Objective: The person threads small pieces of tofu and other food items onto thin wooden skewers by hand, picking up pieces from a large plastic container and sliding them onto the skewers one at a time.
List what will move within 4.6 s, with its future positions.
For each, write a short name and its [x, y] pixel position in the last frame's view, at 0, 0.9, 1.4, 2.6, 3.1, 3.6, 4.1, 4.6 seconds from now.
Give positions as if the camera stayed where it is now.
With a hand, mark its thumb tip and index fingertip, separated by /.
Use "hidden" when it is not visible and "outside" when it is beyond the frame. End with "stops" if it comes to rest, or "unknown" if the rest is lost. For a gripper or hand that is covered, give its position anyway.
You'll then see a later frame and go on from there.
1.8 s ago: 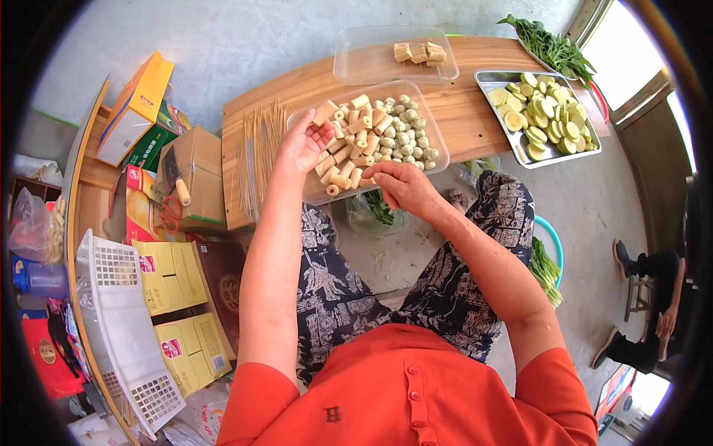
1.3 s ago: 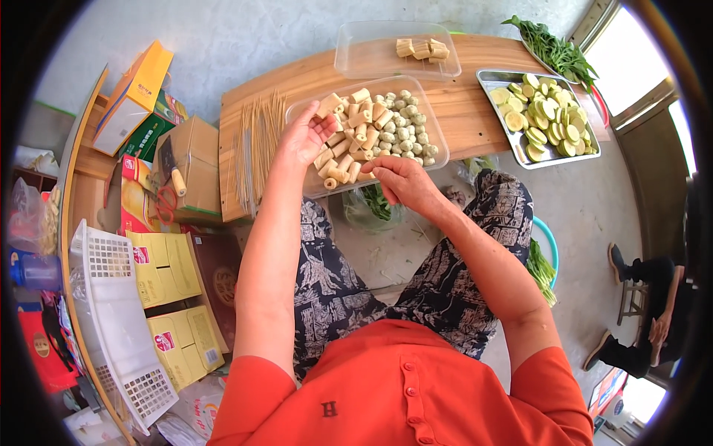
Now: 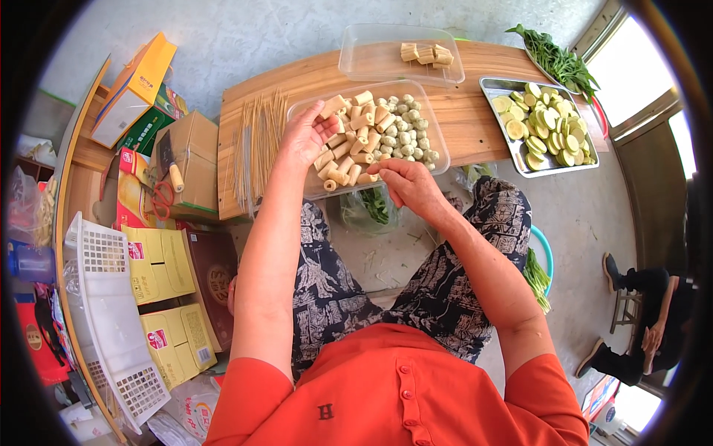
thin wooden skewer: [367, 169] [369, 161] [389, 145] [374, 164] [373, 165] [376, 159] [384, 148] [406, 142]
beige tofu roll piece: [332, 107] [354, 117] [386, 110] [364, 134] [364, 135] [368, 128] [381, 122] [404, 116]
beige tofu roll piece: hidden hidden hidden [339, 103] [340, 103] [354, 106] [373, 109] [397, 102]
left hand: [321, 102]/[325, 106] [343, 110]/[345, 113] [357, 139]/[355, 130] [332, 100]/[335, 100] [332, 100]/[335, 101] [346, 102]/[349, 101] [359, 103]/[362, 104] [372, 153]/[376, 145]
right hand: [383, 172]/[372, 175] [381, 164]/[371, 167] [400, 149]/[388, 149] [390, 168]/[377, 171] [390, 168]/[377, 170] [390, 164]/[377, 165] [396, 154]/[384, 155] [415, 143]/[401, 145]

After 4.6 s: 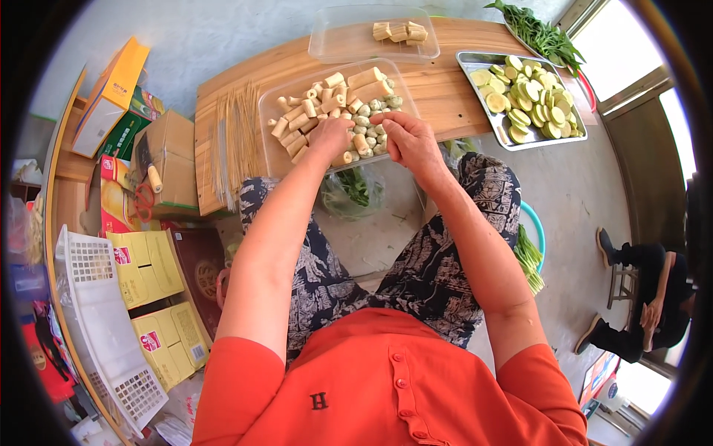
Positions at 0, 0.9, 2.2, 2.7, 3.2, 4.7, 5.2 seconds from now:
thin wooden skewer: [377, 119] [354, 143] [349, 145] stops
beige tofu roll piece: [372, 93] [342, 119] [338, 121] [336, 120] stops
beige tofu roll piece: [364, 79] [329, 109] [327, 110] [324, 110] stops
left hand: [348, 135]/[351, 126] [297, 92]/[305, 86] [296, 89]/[300, 86] [295, 90]/[295, 88] [302, 92]/[298, 89] [287, 90]/[284, 87] [292, 89]/[286, 84]
right hand: [386, 120]/[371, 123] [366, 147]/[355, 151] [362, 148]/[352, 153] [359, 147]/[348, 152] stops

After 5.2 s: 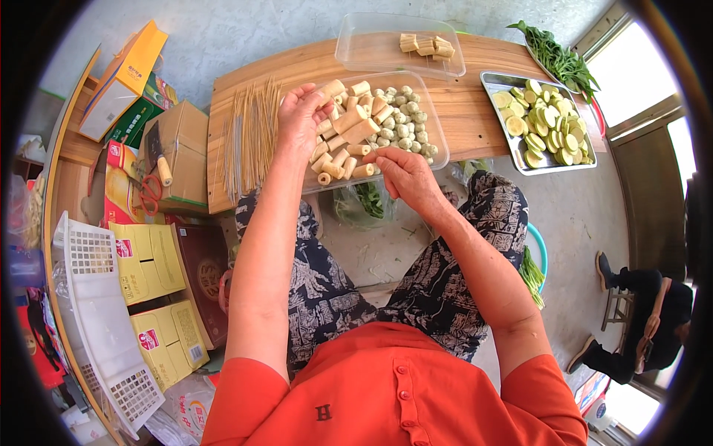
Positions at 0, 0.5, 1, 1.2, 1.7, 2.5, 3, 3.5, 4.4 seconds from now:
thin wooden skewer: [370, 156] [370, 148] [371, 145] [374, 143] [374, 142] [390, 136] [397, 139] [395, 143] [370, 157]
beige tofu roll piece: [361, 130] [363, 124] [367, 123] [370, 121] [370, 121] [386, 120] [393, 124] [390, 127] [363, 144]
beige tofu roll piece: [350, 119] [356, 111] [364, 110] [365, 106] [363, 107] [378, 106] [385, 109] [382, 113] [353, 131]
beige tofu roll piece: [330, 91] [349, 100] [349, 98] [352, 97] [354, 97] [373, 94] [379, 96] [375, 101] [343, 121]
beige tofu roll piece: hidden hidden hidden hidden hidden hidden hidden [325, 116] [316, 91]
left hand: [320, 93]/[314, 88] [343, 99]/[337, 91] [349, 101]/[343, 95] [359, 102]/[349, 93] [358, 106]/[350, 93] [334, 106]/[332, 106] [311, 147]/[311, 143] [321, 121]/[318, 119] [309, 94]/[310, 92]
right hand: [381, 161]/[369, 165] [384, 153]/[370, 156] [382, 146]/[368, 150] [383, 145]/[370, 147] [382, 144]/[370, 147] [393, 139]/[383, 143] [401, 143]/[389, 147] [401, 149]/[390, 153] [378, 164]/[369, 166]

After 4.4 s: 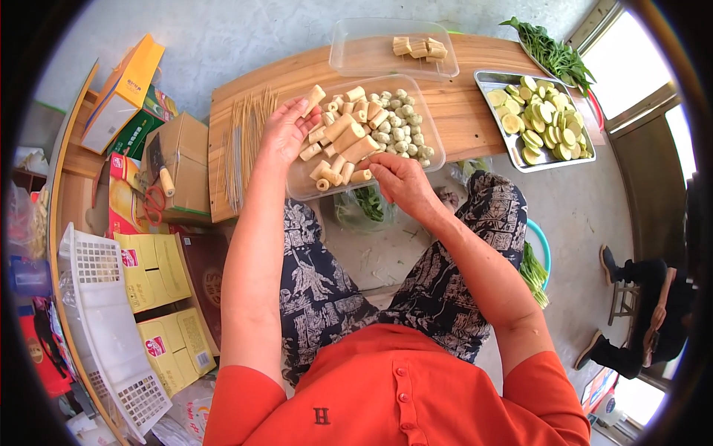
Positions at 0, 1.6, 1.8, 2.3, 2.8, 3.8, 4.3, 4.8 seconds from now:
thin wooden skewer: [367, 162] [365, 158] [365, 157] [364, 155] [362, 154] [360, 152] [361, 149] [409, 75]
beige tofu roll piece: [359, 149] [358, 146] [358, 145] [350, 134] [350, 132] [352, 128] [340, 117] [402, 56]
beige tofu roll piece: [349, 137] [348, 133] [347, 131] [338, 122] [338, 120] [343, 115] [329, 107] [393, 47]
beige tofu roll piece: [339, 127] [337, 122] [337, 120] [329, 113] [331, 109] [334, 105] [320, 98] [389, 41]
beige tofu roll piece: [312, 99] [325, 104] [332, 107] [320, 100] [320, 98] [327, 93] [312, 87] [384, 36]
left hand: [305, 102]/[306, 100] [320, 104]/[321, 100] [324, 106]/[325, 104] [319, 104]/[314, 98] [320, 103]/[314, 97] [340, 119]/[337, 105] [326, 110]/[323, 99] [308, 113]/[300, 102]
right hand: [375, 168]/[366, 171] [372, 163]/[364, 167] [371, 161]/[364, 165] [373, 163]/[366, 164] [373, 161]/[364, 167] [369, 160]/[363, 162] [377, 165]/[375, 164] [420, 88]/[418, 94]

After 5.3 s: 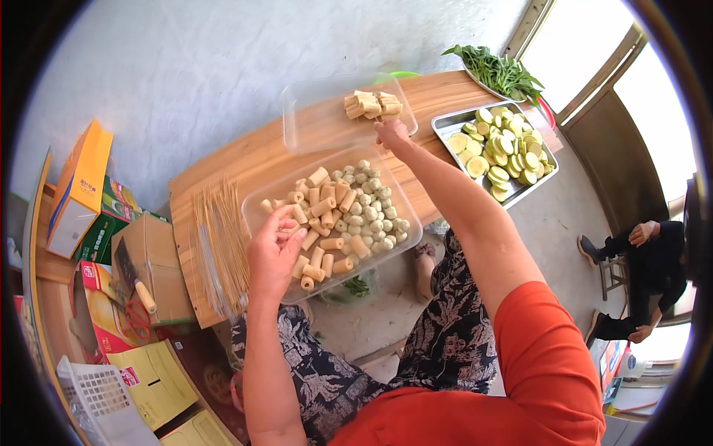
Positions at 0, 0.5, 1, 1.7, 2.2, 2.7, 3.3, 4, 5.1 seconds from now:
thin wooden skewer: hidden hidden hidden hidden hidden hidden [332, 264] [413, 199] [338, 261]
beige tofu roll piece: hidden hidden hidden hidden hidden hidden hidden [306, 190] [265, 197]
left hand: [301, 233]/[289, 209] [294, 228]/[286, 209] [214, 288]/[213, 283] [227, 306]/[227, 309] [228, 309]/[228, 311] [223, 309]/[228, 313] [311, 289]/[310, 293] [309, 204]/[307, 195] [256, 199]/[264, 198]
right hand: [377, 125]/[379, 133] [394, 169]/[394, 164] [383, 210]/[374, 209] [368, 225]/[359, 225] [371, 228]/[361, 229] [367, 232]/[358, 235] [366, 229]/[355, 234] [412, 193]/[394, 190] [355, 257]/[344, 262]

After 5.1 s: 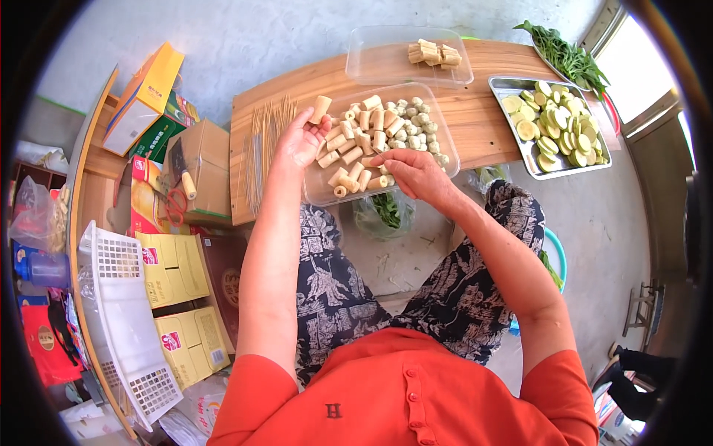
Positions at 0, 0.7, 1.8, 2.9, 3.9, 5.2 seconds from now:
thin wooden skewer: [370, 165] [367, 159] [393, 133] [399, 145] [380, 155] [394, 133]
beige tofu roll piece: [319, 109] [322, 107] [382, 100] [388, 115] [364, 127] [383, 105]
beige tofu roll piece: hidden hidden hidden [341, 102] [333, 98] [374, 94]
left hand: [310, 109]/[318, 111] [313, 106]/[318, 107] [354, 101]/[362, 105] [332, 104]/[337, 105] [323, 98]/[328, 101] [339, 105]/[338, 106]
right hand: [387, 164]/[376, 168] [384, 162]/[373, 167] [403, 132]/[390, 134] [411, 148]/[401, 152] [394, 157]/[385, 162] [403, 137]/[393, 140]

